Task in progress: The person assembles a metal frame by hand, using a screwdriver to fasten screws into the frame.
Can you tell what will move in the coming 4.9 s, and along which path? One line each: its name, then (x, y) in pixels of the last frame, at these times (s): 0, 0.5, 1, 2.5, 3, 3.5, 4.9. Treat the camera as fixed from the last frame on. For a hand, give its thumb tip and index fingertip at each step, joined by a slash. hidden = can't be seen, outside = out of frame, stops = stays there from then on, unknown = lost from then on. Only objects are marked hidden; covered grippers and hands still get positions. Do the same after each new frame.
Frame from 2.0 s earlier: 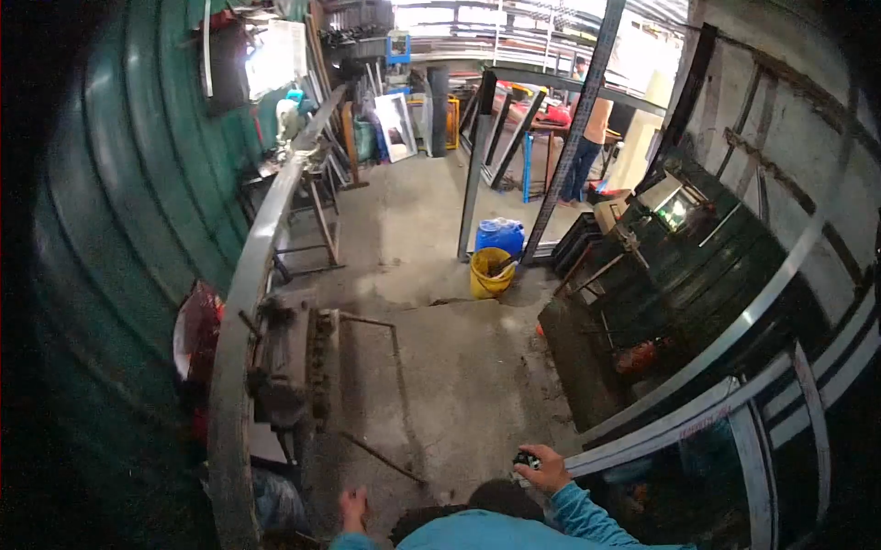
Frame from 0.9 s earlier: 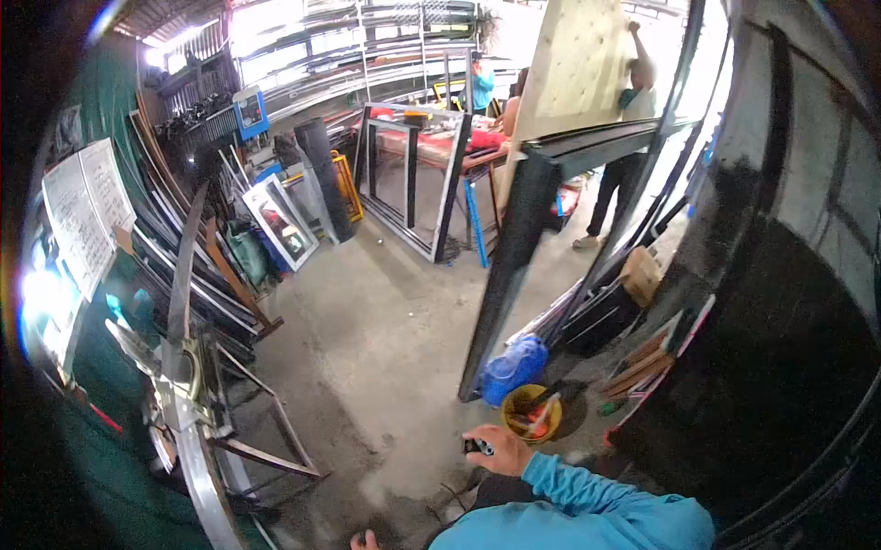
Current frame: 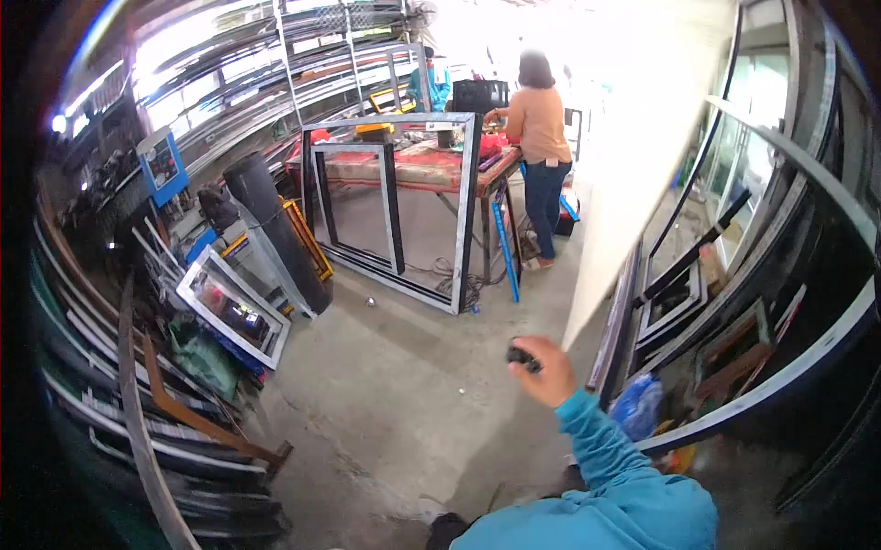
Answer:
bunch of black plastic corner pieces: (523, 357) (465, 330) (441, 245) hidden hidden hidden (474, 173)
small black plastic block: hidden (269, 408) hidden hidden hidden hidden (399, 244)
left hand: (386, 517)/(378, 516) (275, 404)/(272, 408) (354, 324)/(350, 329) unknown
right hand: (516, 369)/(520, 345) (459, 335)/(468, 320) (436, 249)/(445, 238) unknown

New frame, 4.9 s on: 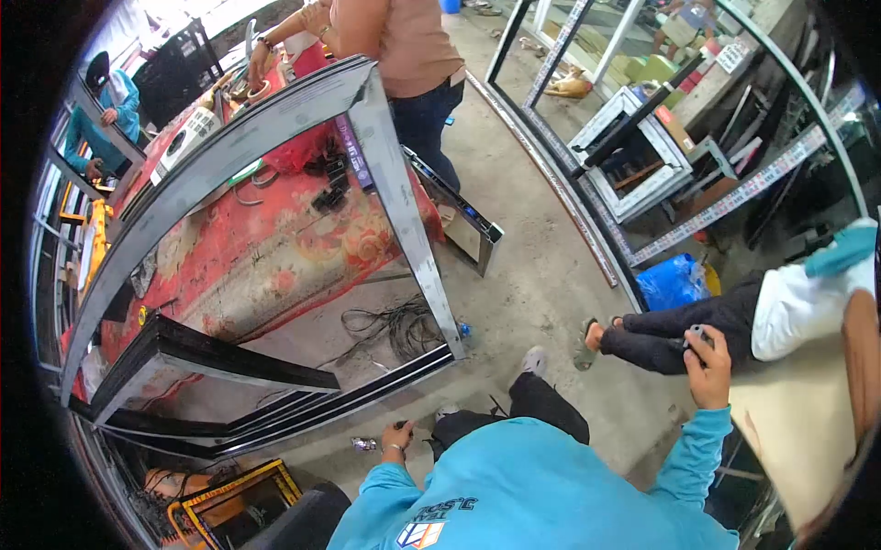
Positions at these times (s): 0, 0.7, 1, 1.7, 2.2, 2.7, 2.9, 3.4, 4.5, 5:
small black metal window frame: (458, 220) (458, 220) (458, 220) (458, 220) (451, 231) (486, 242) (515, 270) (555, 325) (528, 324) hidden
bunch of black plastic corner pieces: (698, 340) (650, 172) (633, 165) (462, 133) (431, 166) (456, 179) (485, 207) (534, 261) (318, 196) (324, 199)
small black plastic block: (401, 425) (493, 256) (433, 184) (393, 188) stops
left hand: (412, 421)/(404, 425) (510, 251)/(483, 252) (447, 182)/(421, 182) (443, 178)/(421, 178) (502, 219)/(489, 239) (565, 236)/(559, 252) (602, 265)/(600, 281) (636, 322)/(635, 334) (541, 335)/(538, 338) (510, 321)/(510, 325)
right hand: (695, 354)/(695, 333) (656, 169)/(655, 159) (632, 159)/(628, 149) (471, 116)/(449, 113) (428, 147)/(405, 153) (481, 167)/(450, 173) (519, 197)/(487, 201) (569, 250)/(539, 256) (318, 169)/(296, 157) (328, 80)/(326, 77)

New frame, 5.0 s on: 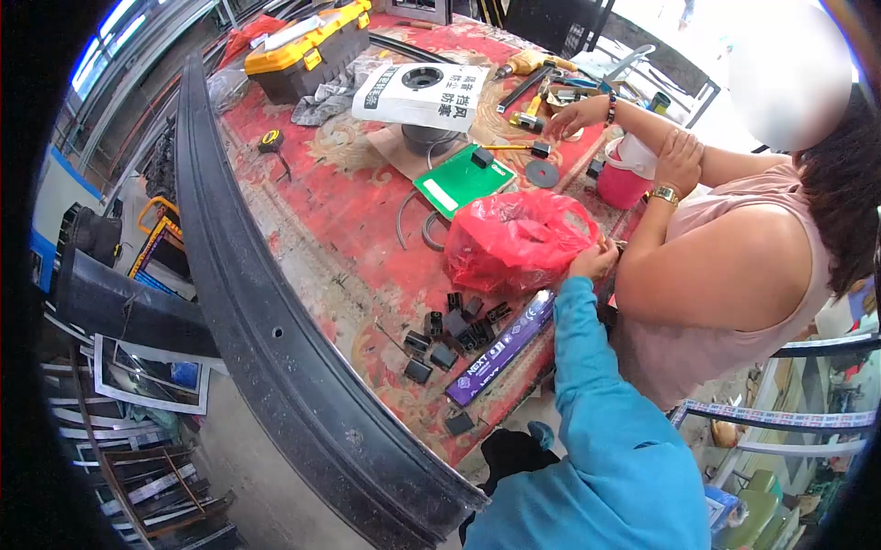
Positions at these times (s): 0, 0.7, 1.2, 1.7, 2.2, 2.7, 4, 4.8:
small black metal window frame: hidden hidden (425, 515) (429, 530) (491, 525) (556, 502) (661, 438) (648, 437)
yellow and black screwdriver: hidden (607, 248) (591, 297) (698, 516) (779, 441) (811, 315) (637, 185) hidden
left hand: (377, 533)/(381, 527) (365, 529)/(370, 519) outside/(385, 543) outside outside (577, 547)/(564, 532) (712, 435)/(705, 427) (714, 415)/(705, 409)
right hand: (598, 244)/(604, 236) (572, 215)/(571, 215) (594, 294)/(596, 289) (712, 510)/(709, 507) (789, 438)/(786, 437) (818, 306)/(815, 306) (648, 184)/(644, 178) (702, 209)/(697, 207)

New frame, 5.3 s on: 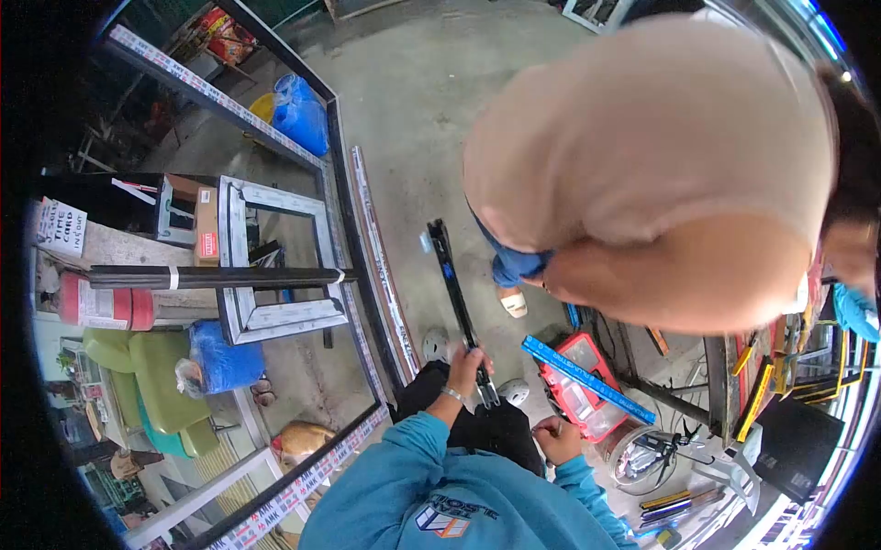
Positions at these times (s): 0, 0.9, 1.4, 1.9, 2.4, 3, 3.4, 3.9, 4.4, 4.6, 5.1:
small black metal window frame: (461, 309) (451, 315) (365, 203) (377, 37) (453, 17) (475, 21) (476, 24) (486, 2) stops
left hand: (480, 348)/(480, 347) (433, 249)/(410, 220) (340, 147)/(338, 143) outside outside (504, 5)/(508, 10) (509, 5)/(513, 11) outside (476, 6)/(477, 14) stops
right hand: (541, 431)/(539, 429) (476, 408)/(488, 388) (406, 304)/(417, 273) (385, 115)/(401, 97) (425, 59)/(443, 54) (425, 40)/(440, 45) (430, 46)/(441, 50) (449, 18)/(462, 19) (449, 25)/(453, 30) (453, 27)/(455, 31) (458, 26)/(461, 29)

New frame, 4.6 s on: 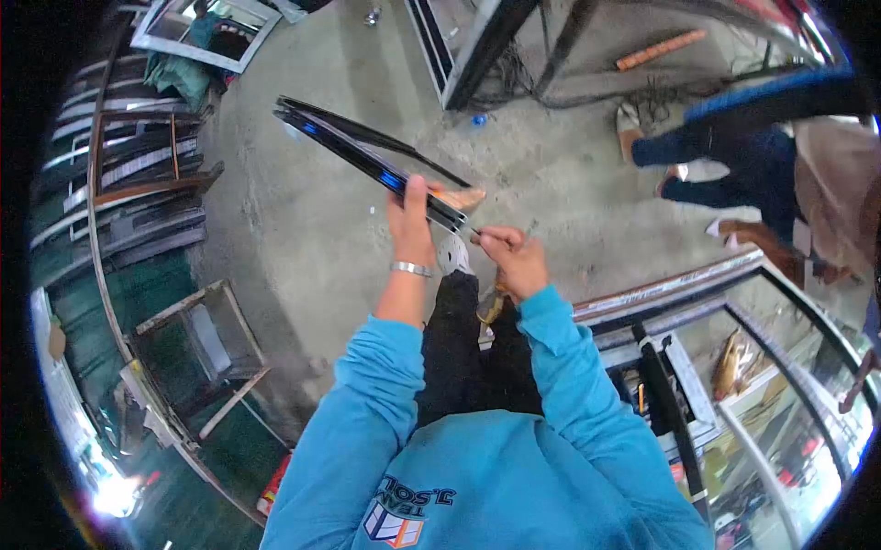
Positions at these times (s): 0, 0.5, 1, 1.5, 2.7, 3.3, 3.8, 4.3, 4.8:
small black metal window frame: (374, 158) (402, 166) (394, 167) (368, 162) (351, 108) (454, 98) (466, 113) (460, 108) (453, 111)
yellow and black screwdriver: (493, 302) (484, 280) (476, 280) (451, 295) (464, 227) (540, 153) (594, 175) (641, 198) (586, 179)
left hand: (416, 179)/(418, 178) (412, 175)/(416, 175) (408, 180)/(415, 182) (410, 192)/(417, 177) (412, 119)/(409, 120) (437, 98)/(441, 111) (438, 98)/(437, 115) (450, 104)/(441, 112) (447, 111)/(443, 115)
right hand: (484, 241)/(482, 235) (470, 230)/(468, 221) (469, 230)/(467, 221) (462, 232)/(464, 231) (473, 152)/(472, 164) (522, 149)/(514, 131) (526, 153)/(520, 130) (632, 177)/(619, 183) (606, 198)/(596, 177)

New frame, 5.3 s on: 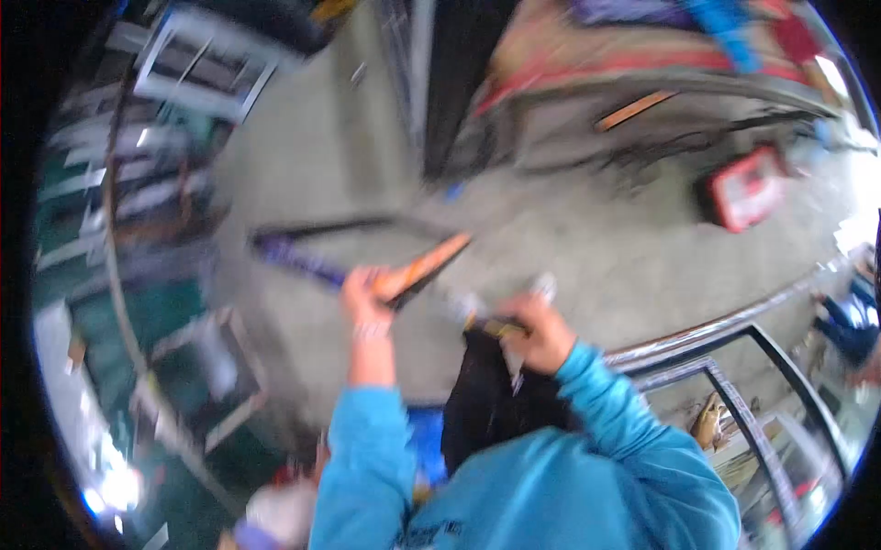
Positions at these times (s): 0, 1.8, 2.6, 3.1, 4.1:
small black metal window frame: (361, 258) hidden hidden (396, 232) (317, 265)
yellow and black screwdriver: (493, 324) hidden hidden (504, 341) (474, 335)

